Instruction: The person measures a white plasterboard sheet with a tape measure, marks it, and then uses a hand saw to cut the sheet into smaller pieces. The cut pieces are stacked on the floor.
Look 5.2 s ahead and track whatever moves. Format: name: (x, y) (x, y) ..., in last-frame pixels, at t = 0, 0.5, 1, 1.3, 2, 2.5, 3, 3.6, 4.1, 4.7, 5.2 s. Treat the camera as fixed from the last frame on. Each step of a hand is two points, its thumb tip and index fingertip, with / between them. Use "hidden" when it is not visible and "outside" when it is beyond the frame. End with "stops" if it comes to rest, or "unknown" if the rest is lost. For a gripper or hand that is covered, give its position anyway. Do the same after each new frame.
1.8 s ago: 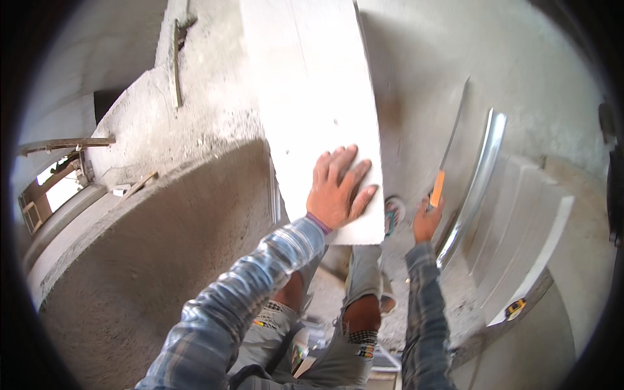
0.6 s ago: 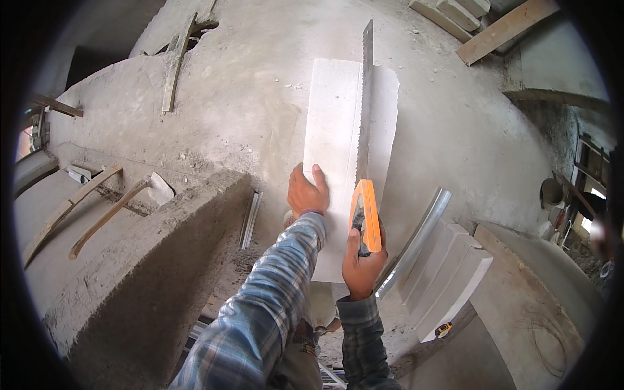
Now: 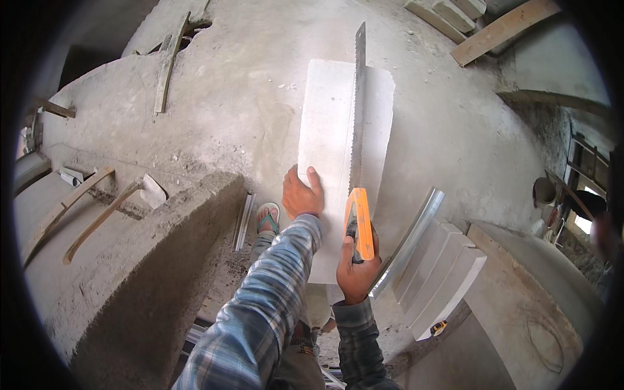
hand saw with orange handle: (357, 146) (359, 114) (365, 86) (356, 136) (350, 125) (351, 155) (354, 156) (360, 114) (352, 129) (350, 170) (350, 139)
right hand: (348, 238)/(362, 222) (350, 197)/(363, 183) (352, 160)/(363, 149) (350, 211)/(361, 197) (346, 209)/(357, 196) (343, 228)/(352, 217) (344, 231)/(358, 213) (349, 194)/(361, 175) (345, 213)/(355, 197) (340, 244)/(351, 227) (346, 213)/(359, 199)

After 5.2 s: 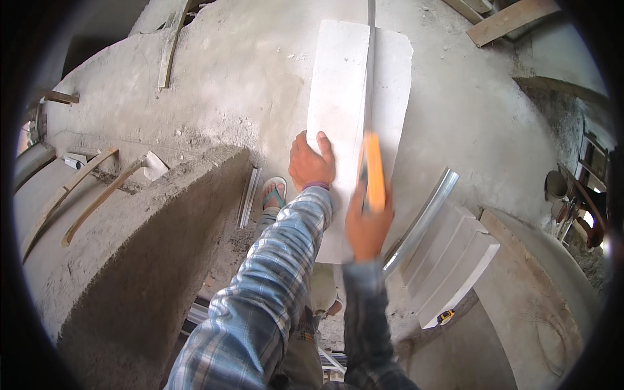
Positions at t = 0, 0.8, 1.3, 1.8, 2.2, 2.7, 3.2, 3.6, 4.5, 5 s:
hand saw with orange handle: (369, 102) (502, 17) (442, 78) (430, 72) (431, 77) (426, 81) (440, 76) stops
white block with chipped corner: (353, 132) (360, 134) (360, 116) (357, 115) (363, 119) (347, 129) (357, 126) (353, 124) stops
left hand: (324, 135)/(307, 134) (322, 137)/(307, 135) (332, 149)/(314, 145) (335, 153)/(316, 146) (332, 152)/(313, 146) (313, 165)/(295, 158) (321, 157)/(303, 155) (317, 156)/(299, 153) stops
right hand: (363, 184)/(377, 169) (449, 98)/(460, 88) (407, 98)/(427, 102) (406, 104)/(422, 105) (401, 104)/(421, 110) (383, 108)/(403, 110) (389, 106)/(411, 109) (384, 107)/(406, 107) stops

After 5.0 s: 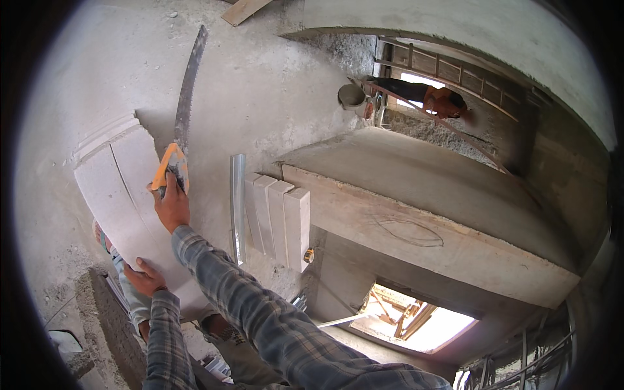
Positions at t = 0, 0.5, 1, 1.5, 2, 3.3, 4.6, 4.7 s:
hand saw with orange handle: (182, 119) (184, 119) (183, 118) (184, 119) (188, 113) (176, 112) (165, 50) (161, 54)
white block with chipped corner: (138, 213) (139, 214) (140, 214) (140, 214) (151, 220) (144, 234) (114, 173) (113, 172)
left hand: (137, 257)/(125, 260) (137, 258)/(126, 261) (139, 260)/(126, 262) (139, 259)/(127, 262) (146, 257)/(131, 259) (76, 218)/(95, 225) (52, 129)/(52, 140) (53, 124)/(50, 133)
right hand: (153, 189)/(168, 171) (153, 189)/(169, 172) (155, 191)/(168, 176) (155, 190)/(168, 175) (160, 188)/(174, 175) (153, 163)/(170, 156) (143, 119)/(156, 116) (145, 131)/(158, 124)

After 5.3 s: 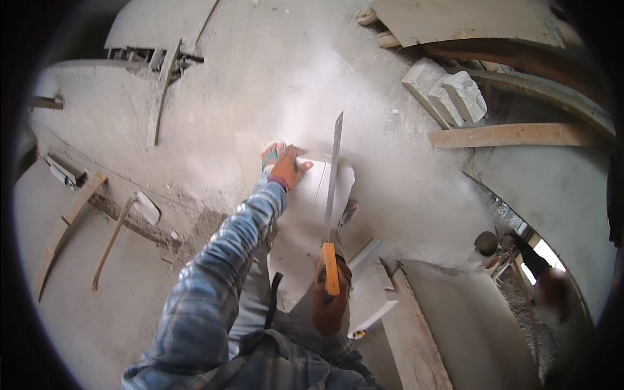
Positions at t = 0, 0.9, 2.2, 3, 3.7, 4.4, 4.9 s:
hand saw with orange handle: (330, 205) (321, 208) (330, 173) (321, 220) (320, 200) (324, 201) (328, 182)
left hand: (307, 165)/(297, 153) (305, 174)/(299, 152) (307, 184)/(303, 154) (303, 185)/(300, 155) (303, 184)/(299, 155) (307, 183)/(301, 153) (294, 214)/(277, 182)
right hand: (317, 286)/(334, 269) (307, 289)/(325, 267) (319, 239)/(335, 226) (317, 290)/(335, 274) (319, 263)/(335, 245) (319, 270)/(336, 255) (320, 248)/(332, 239)

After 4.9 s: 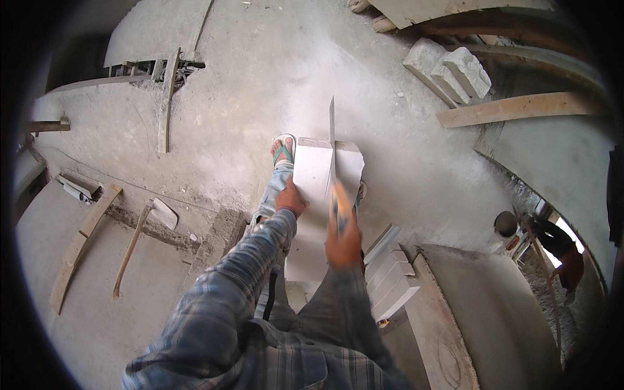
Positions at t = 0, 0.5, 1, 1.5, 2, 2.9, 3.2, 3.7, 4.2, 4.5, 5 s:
hand saw with orange handle: (333, 166) (334, 154) (334, 155) (330, 171) (329, 172) (328, 211) (323, 195) (323, 206) (325, 218) (334, 160) (330, 163)
right hand: (332, 232)/(343, 222) (329, 209)/(341, 201) (333, 213)/(347, 207) (331, 238)/(351, 218) (328, 237)/(344, 219) (327, 280)/(342, 261) (327, 263)/(344, 247) (322, 272)/(342, 256) (325, 283)/(341, 265) (329, 208)/(344, 195) (328, 222)/(341, 210)

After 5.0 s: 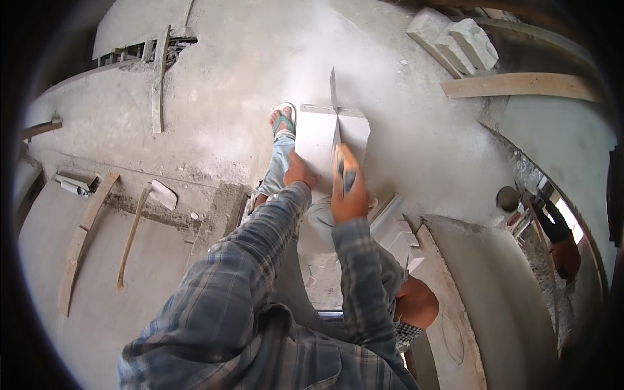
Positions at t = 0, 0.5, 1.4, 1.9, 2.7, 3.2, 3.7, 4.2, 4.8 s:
hand saw with orange handle: (337, 133) (334, 140) (333, 151) (330, 176) (338, 137) (336, 152) (329, 176) (331, 196) (334, 189)
right hand: (336, 195)/(349, 182) (336, 194)/(351, 183) (335, 208)/(346, 197) (333, 233)/(344, 221) (336, 194)/(345, 190) (338, 201)/(347, 192) (334, 237)/(345, 228) (333, 259)/(344, 248) (335, 252)/(345, 243)

